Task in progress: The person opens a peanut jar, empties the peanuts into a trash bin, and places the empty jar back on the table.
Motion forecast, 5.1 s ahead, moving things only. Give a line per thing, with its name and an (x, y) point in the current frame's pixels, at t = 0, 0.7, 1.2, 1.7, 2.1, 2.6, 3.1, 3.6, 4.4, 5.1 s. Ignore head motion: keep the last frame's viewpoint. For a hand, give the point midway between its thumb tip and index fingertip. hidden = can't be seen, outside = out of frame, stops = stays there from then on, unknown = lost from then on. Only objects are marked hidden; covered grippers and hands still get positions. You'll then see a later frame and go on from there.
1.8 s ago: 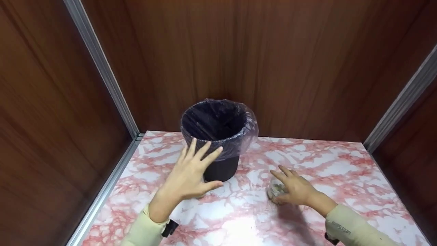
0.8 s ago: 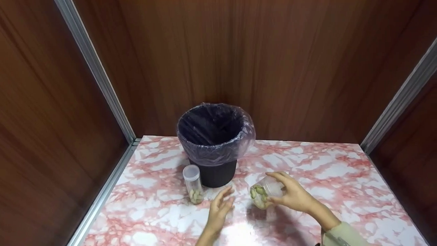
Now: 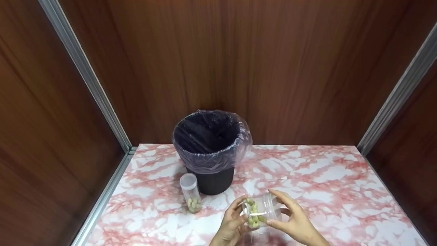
short wide clear plastic jar: (260, 211) (256, 211) (258, 213) (256, 216) (251, 216) (251, 220) (246, 220) (249, 222) (248, 227) (241, 225)
wide clear round jar lid: (273, 207) (267, 207) (271, 210) (269, 212) (263, 212) (267, 217) (297, 216) (319, 214) hidden hidden
left hand: (252, 201) (249, 204) (251, 205) (248, 208) (243, 208) (241, 209) (235, 210) (239, 212) (239, 217) (230, 216)
right hand: (271, 200) (269, 197) (274, 195) (271, 209) (266, 204) (271, 217) (301, 210) (320, 211) (271, 155) (236, 142)

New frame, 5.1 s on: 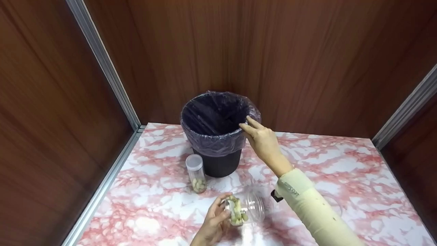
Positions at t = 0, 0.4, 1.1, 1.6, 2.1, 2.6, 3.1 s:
short wide clear plastic jar: (244, 208) (223, 158) (208, 114) (208, 115) (210, 108) (211, 112) (203, 111)
left hand: (234, 198) (211, 153) (202, 105) (204, 104) (207, 98) (207, 104) (202, 112)

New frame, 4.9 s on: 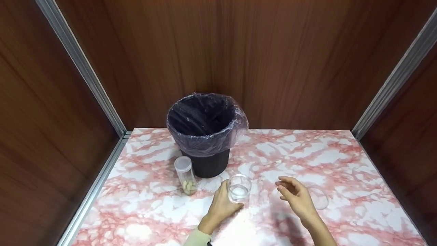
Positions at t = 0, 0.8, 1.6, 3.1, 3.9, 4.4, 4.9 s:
tall narrow clear plastic jar: (186, 177) (186, 177) (196, 187) (230, 195) (229, 197) (226, 199) (219, 201)
small translucent round cap: (183, 163) (183, 163) (198, 170) (257, 187) (313, 175) stops
left hand: (240, 189) (216, 227) (209, 223) (212, 192) (206, 195) (205, 197) (200, 199)
right hand: (280, 179) (197, 167) (197, 168) (260, 183) (313, 170) (311, 173) (255, 126)

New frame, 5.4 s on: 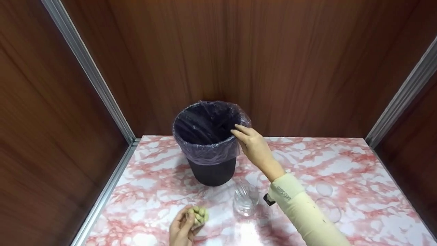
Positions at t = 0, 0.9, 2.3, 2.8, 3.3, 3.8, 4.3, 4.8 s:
tall narrow clear plastic jar: (218, 204) (181, 131) (180, 129) (181, 132) (183, 132) (185, 135) (186, 153) (198, 167)
left hand: (197, 205) (168, 134) (171, 129) (176, 132) (179, 137) (177, 142) (187, 171) (203, 175)

